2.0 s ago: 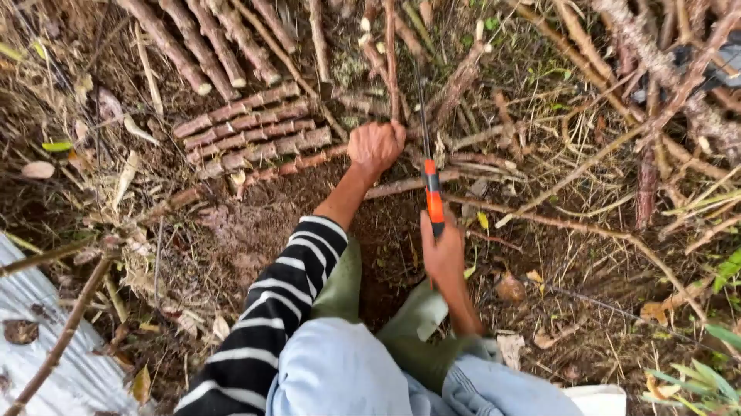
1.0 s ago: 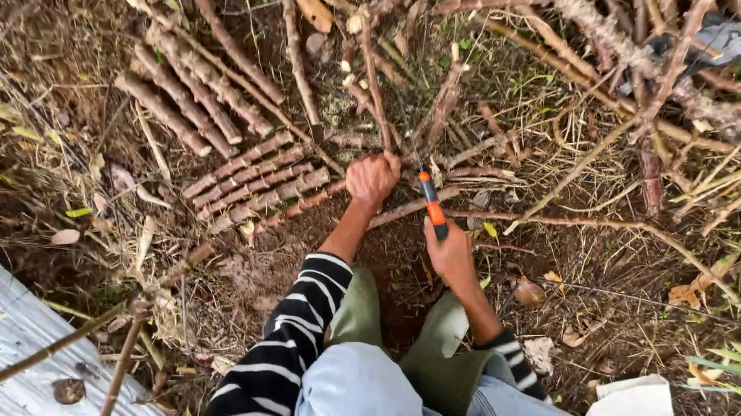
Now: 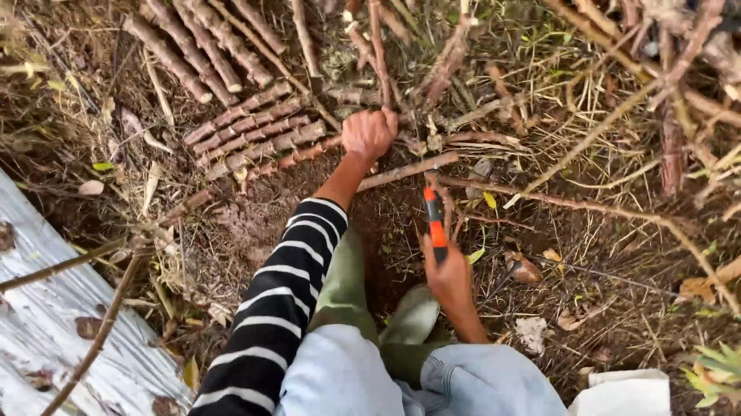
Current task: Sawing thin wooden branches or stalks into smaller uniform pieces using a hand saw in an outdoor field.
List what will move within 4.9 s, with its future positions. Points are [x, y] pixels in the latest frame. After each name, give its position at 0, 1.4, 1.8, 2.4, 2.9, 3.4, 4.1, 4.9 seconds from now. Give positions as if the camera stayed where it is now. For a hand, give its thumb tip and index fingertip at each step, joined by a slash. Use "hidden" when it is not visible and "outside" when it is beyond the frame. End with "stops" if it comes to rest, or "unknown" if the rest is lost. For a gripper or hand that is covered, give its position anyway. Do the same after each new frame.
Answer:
hand saw with orange and black handle: [433, 207] [429, 172] [433, 170] [423, 155] [421, 144] [427, 154] [428, 167] [428, 207]
right hand: [420, 244]/[428, 261] [421, 204]/[428, 209] [424, 205]/[428, 221] [414, 184]/[419, 195] [417, 173]/[415, 189] [426, 186]/[417, 205] [422, 198]/[417, 214] [420, 240]/[422, 253]

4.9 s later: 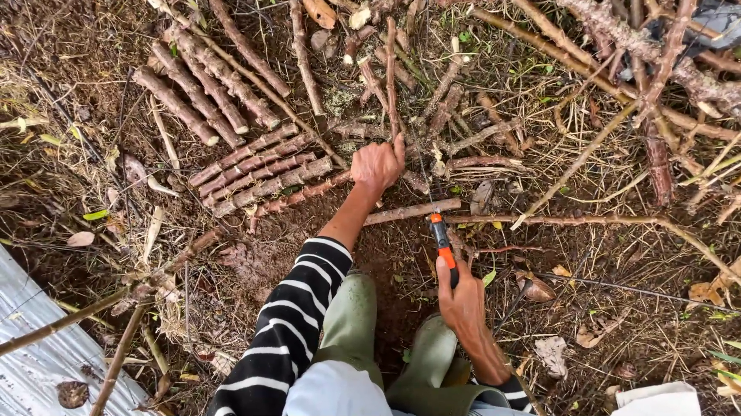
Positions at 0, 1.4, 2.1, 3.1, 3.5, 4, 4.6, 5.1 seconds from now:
hand saw with orange and black handle: [440, 231] [447, 221] [441, 207] [442, 208] [435, 197] [434, 184] [444, 223] [431, 170]
right hand: [437, 264]/[438, 278] [446, 246]/[447, 274] [440, 233]/[440, 261] [446, 235]/[446, 263] [435, 222]/[435, 247] [437, 211]/[433, 229] [442, 247]/[442, 268] [434, 197]/[431, 216]

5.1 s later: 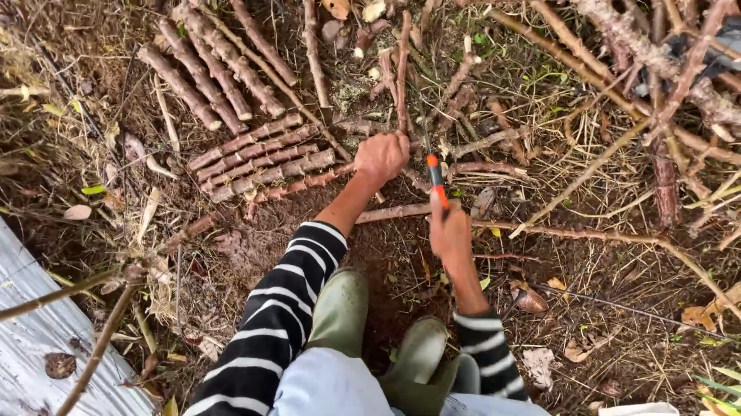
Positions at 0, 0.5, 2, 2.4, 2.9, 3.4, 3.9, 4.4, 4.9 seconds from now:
hand saw with orange and black handle: [435, 173] [436, 172] [447, 249] [447, 242] [441, 206] [434, 166] [436, 176] [440, 200] [452, 248]
right hand: [435, 201]/[431, 220] [438, 201]/[435, 219] [440, 279]/[442, 303] [447, 269]/[445, 296] [439, 234]/[436, 254] [431, 192]/[430, 219] [436, 204]/[433, 226] [441, 230]/[437, 253] [447, 276]/[446, 303]

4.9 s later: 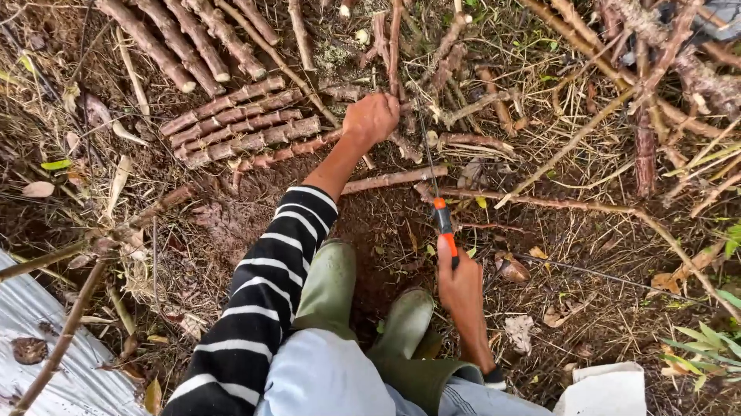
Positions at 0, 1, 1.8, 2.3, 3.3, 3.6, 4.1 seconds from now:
hand saw with orange and black handle: [442, 217] [430, 154] [426, 140] [428, 145] [436, 184] [431, 175] [436, 191]
right hand: [438, 244]/[436, 272] [423, 177]/[424, 200] [421, 164]/[422, 185] [423, 172]/[425, 194] [429, 210]/[434, 222] [423, 204]/[428, 215] [430, 218]/[434, 225]

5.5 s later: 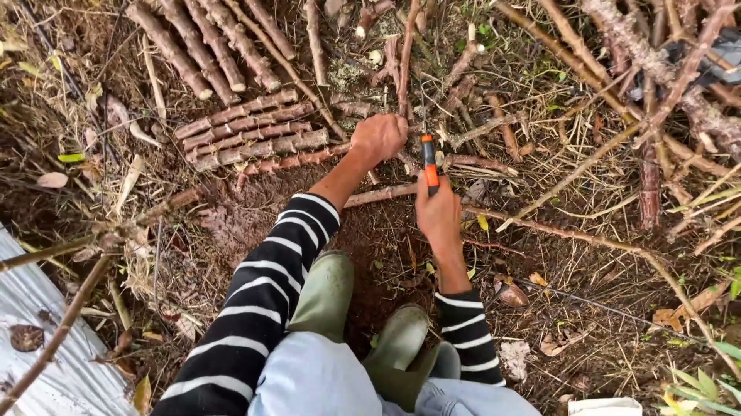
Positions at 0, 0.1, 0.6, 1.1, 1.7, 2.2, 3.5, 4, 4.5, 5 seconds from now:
hand saw with orange and black handle: [428, 151] [433, 195] [440, 224] [433, 200] [430, 152] [430, 158] [424, 147] [432, 158] [432, 167] [437, 207]
long forked reddish cassava stalk: [380, 138] [378, 142] [380, 139] [379, 138] [379, 139] [380, 146] [377, 143] [377, 150] [383, 155] [382, 161]
left hand: [400, 122]/[393, 140] [398, 125]/[391, 143] [398, 123]/[392, 141] [398, 119]/[392, 140] [398, 122]/[391, 144] [401, 126]/[393, 148] [397, 120]/[391, 141] [407, 127]/[401, 144] [401, 134]/[396, 159] [401, 142]/[389, 162]
right hand: [422, 179]/[424, 190] [427, 217]/[427, 225] [429, 252]/[433, 257] [426, 225]/[432, 233] [422, 176]/[425, 189] [421, 187]/[424, 191] [420, 179]/[430, 173] [428, 194]/[437, 184] [429, 202]/[439, 195] [433, 239]/[444, 232]

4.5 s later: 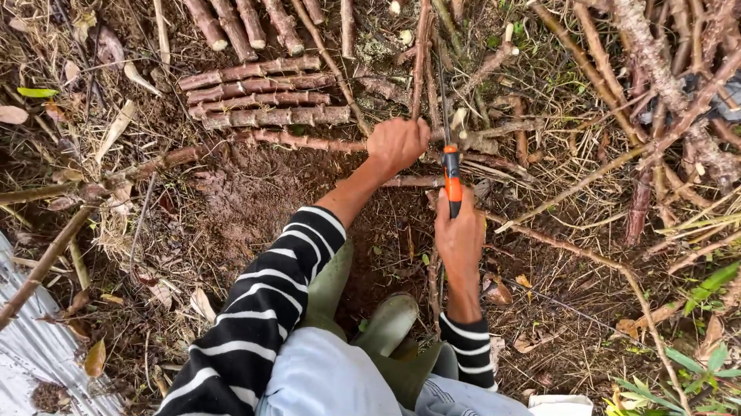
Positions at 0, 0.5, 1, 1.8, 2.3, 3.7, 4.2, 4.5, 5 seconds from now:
hand saw with orange and black handle: [452, 162] [451, 203] [452, 196] [458, 226] [457, 236] [447, 160] [441, 177] [443, 180] [453, 191]
long forked reddish cassava stalk: [397, 142] [394, 148] [394, 146] [397, 141] [394, 148] [395, 136] [391, 156] stops
left hand: [421, 123]/[409, 148] [418, 132]/[401, 150] [418, 124]/[409, 146] [421, 120]/[410, 145] [416, 133]/[403, 151] [419, 117]/[406, 140] [408, 146]/[402, 143] [414, 140]/[403, 157] [422, 142]/[406, 163]
right hand: [445, 196]/[453, 191] [443, 233]/[453, 227] [442, 225]/[452, 219] [443, 257]/[449, 257] [444, 266]/[448, 267] [438, 188]/[443, 188] [435, 206]/[440, 204] [433, 212]/[439, 210] [442, 223]/[442, 225]

